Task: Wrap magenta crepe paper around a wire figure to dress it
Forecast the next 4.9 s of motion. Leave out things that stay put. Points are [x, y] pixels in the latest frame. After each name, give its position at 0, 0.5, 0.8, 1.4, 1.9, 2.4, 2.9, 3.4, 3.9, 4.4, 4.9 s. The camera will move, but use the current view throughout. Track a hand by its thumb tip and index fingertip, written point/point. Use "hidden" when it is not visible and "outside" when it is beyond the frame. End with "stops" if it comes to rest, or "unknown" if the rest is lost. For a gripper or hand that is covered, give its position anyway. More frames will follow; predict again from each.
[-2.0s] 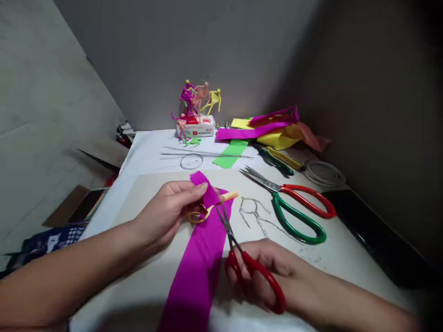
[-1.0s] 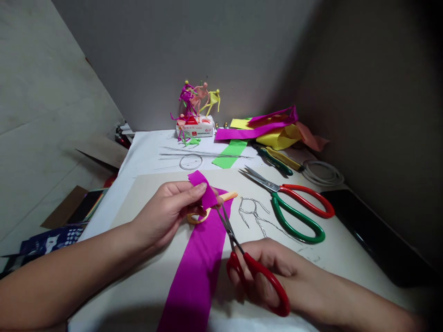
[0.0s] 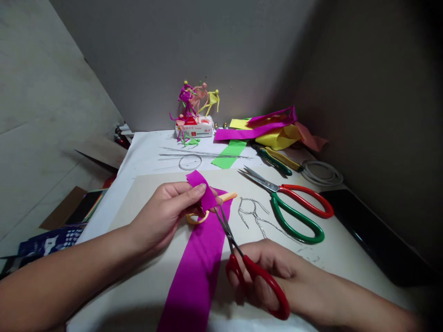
small red-handled scissors: [244, 264] [244, 261] [245, 259] [246, 265] [249, 258] [252, 258] [246, 259] [246, 261] [249, 269] [250, 276] [252, 283]
short magenta crepe paper piece: [201, 190] [202, 191] [204, 194] [208, 202] [207, 206] [204, 201] [207, 201] [207, 203] [203, 208] [201, 212] [202, 216]
left hand: [208, 188]/[216, 198] [208, 189]/[213, 204] [211, 192]/[215, 211] [218, 212]/[223, 210] [222, 215]/[225, 222] [220, 210]/[222, 219] [215, 198]/[224, 203] [215, 203]/[223, 205] [218, 214]/[222, 221] [218, 224]/[227, 224] [218, 232]/[226, 229]
right hand: [241, 296]/[252, 297] [242, 288]/[249, 295] [246, 279]/[239, 299] [245, 301]/[245, 302] [277, 277]/[245, 303] [272, 268]/[261, 301] [252, 283]/[251, 293] [253, 287]/[250, 291] [263, 312]/[249, 305] [257, 323]/[249, 312] [253, 325]/[251, 319]

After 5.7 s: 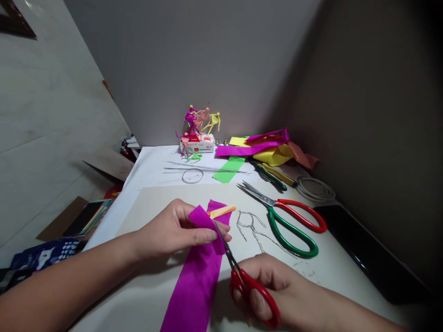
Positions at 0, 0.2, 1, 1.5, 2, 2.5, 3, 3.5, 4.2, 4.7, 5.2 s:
left hand: [220, 237]/[228, 237] [215, 229]/[227, 230] [216, 224]/[226, 228] [219, 223]/[229, 227] [217, 225]/[231, 228] [218, 225]/[230, 231] [218, 225]/[231, 230] [218, 230]/[232, 234] [220, 236]/[237, 238] [219, 236]/[235, 238] [216, 243]/[235, 226]
right hand: [250, 309]/[251, 318] [249, 309]/[249, 312] [239, 313]/[250, 308] [249, 300]/[249, 312] [240, 306]/[249, 311] [242, 327]/[247, 317] [239, 321]/[245, 315] outside/[254, 323] [243, 311]/[253, 324] [251, 307]/[253, 326] [243, 326]/[255, 321]

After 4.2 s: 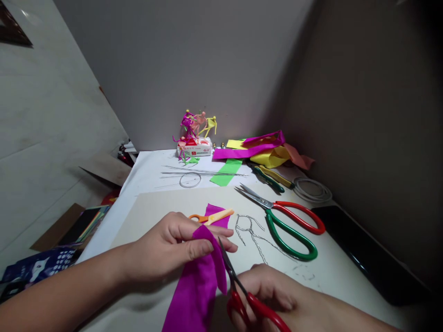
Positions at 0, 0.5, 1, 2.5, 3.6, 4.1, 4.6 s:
small red-handled scissors: [244, 296] [244, 291] [243, 292] [241, 294] [240, 288] [240, 268] [221, 263]
short magenta crepe paper piece: [208, 240] [209, 238] [209, 238] [212, 243] [212, 246] [206, 230] [203, 231]
left hand: [217, 245]/[234, 247] [216, 245]/[232, 246] [213, 253]/[232, 233] [218, 244]/[233, 246] [217, 248]/[234, 249] [207, 221]/[222, 219] [209, 220]/[215, 227]
right hand: [242, 326]/outside [249, 322]/outside outside outside/[248, 331] [241, 326]/[250, 328] [230, 289]/[242, 301] [236, 265]/[236, 273]

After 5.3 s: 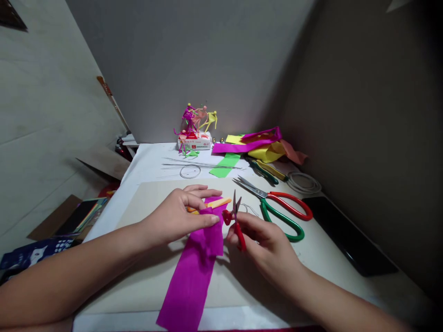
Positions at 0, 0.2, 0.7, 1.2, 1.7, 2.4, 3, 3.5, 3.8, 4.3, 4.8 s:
small red-handled scissors: [235, 221] [231, 226] [221, 229] [209, 243] [213, 242] [215, 238] stops
short magenta crepe paper piece: [206, 228] [206, 230] [210, 211] [194, 206] [199, 220] [215, 224] [226, 236] [222, 232] [213, 223] [209, 220] [201, 200]
thin white tape ring: [190, 172] [190, 172] [190, 172] [190, 172] [190, 172] [190, 172] [190, 172] [190, 172] [190, 172] [191, 165] [192, 157]
left hand: [220, 220]/[221, 222] [225, 225]/[223, 227] [218, 205]/[216, 217] [202, 197]/[204, 201] [207, 209]/[211, 210] [217, 216]/[224, 216] [235, 233]/[244, 228] [227, 221]/[233, 242] [218, 213]/[225, 228] [213, 212]/[208, 232] [204, 192]/[210, 204]
right hand: [232, 234]/[224, 223] [226, 233]/[225, 213] [229, 242]/[224, 224] [222, 240]/[213, 233] [225, 240]/[217, 241] [235, 226]/[225, 220] [232, 235]/[246, 221] [231, 245]/[240, 232] [234, 203]/[231, 204] unknown

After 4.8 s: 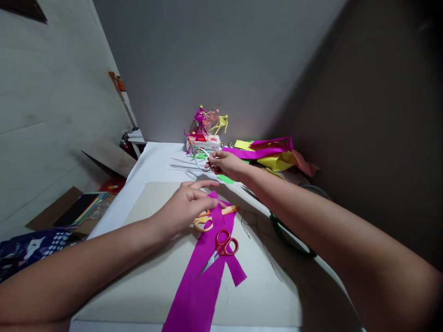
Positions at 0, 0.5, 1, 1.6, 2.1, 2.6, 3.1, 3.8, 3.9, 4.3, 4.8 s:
short magenta crepe paper piece: [216, 207] [191, 177] [233, 255] [236, 268] [231, 265] [230, 259] [228, 264] [224, 249] [223, 248] [220, 230] [226, 247]
thin white tape ring: [203, 160] [219, 169] [259, 233] [255, 242] [258, 243] [253, 236] [255, 235] [249, 246] [249, 249] [245, 235] [245, 221]
left hand: [219, 199]/[225, 213] [195, 171]/[205, 174] [246, 245]/[260, 263] [246, 254]/[265, 270] [244, 260]/[257, 280] [240, 256]/[254, 272] [244, 263]/[252, 286] [235, 243]/[241, 261] [235, 243]/[240, 259] [226, 221]/[237, 226] [239, 240]/[246, 255]
right hand: [204, 160]/[203, 159] [234, 163]/[235, 171] [268, 231]/[256, 216] [265, 244]/[255, 238] [267, 245]/[257, 228] [261, 238]/[252, 223] [262, 229]/[255, 219] [256, 256]/[262, 257] [256, 257]/[264, 255] [254, 243]/[265, 243] [261, 229]/[262, 226]

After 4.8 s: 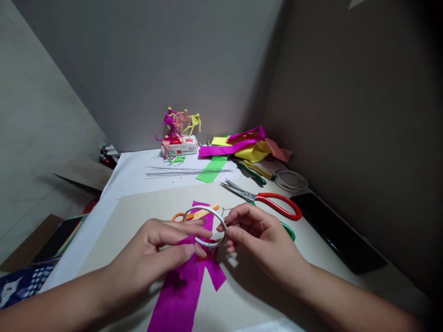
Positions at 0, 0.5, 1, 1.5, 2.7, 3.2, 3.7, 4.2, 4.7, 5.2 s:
short magenta crepe paper piece: [187, 258] [203, 288] [206, 285] [208, 285] [207, 303] [207, 289] [207, 276] [207, 265] [202, 255] [203, 260]
thin white tape ring: [205, 226] [206, 252] [205, 251] [203, 251] [208, 271] [211, 260] [206, 256] [206, 253] [204, 257] [202, 258]
left hand: [200, 247]/[209, 262] [216, 276]/[230, 292] [217, 276]/[228, 294] [222, 275]/[218, 306] [225, 299]/[225, 320] unknown
right hand: [224, 229]/[228, 226] [213, 253]/[220, 251] [223, 255]/[214, 261] [222, 260]/[212, 264] [217, 267]/[223, 273] [222, 248]/[220, 236] [222, 237]/[219, 219] [212, 252]/[225, 225] [225, 250]/[216, 238] [224, 286]/[199, 253]

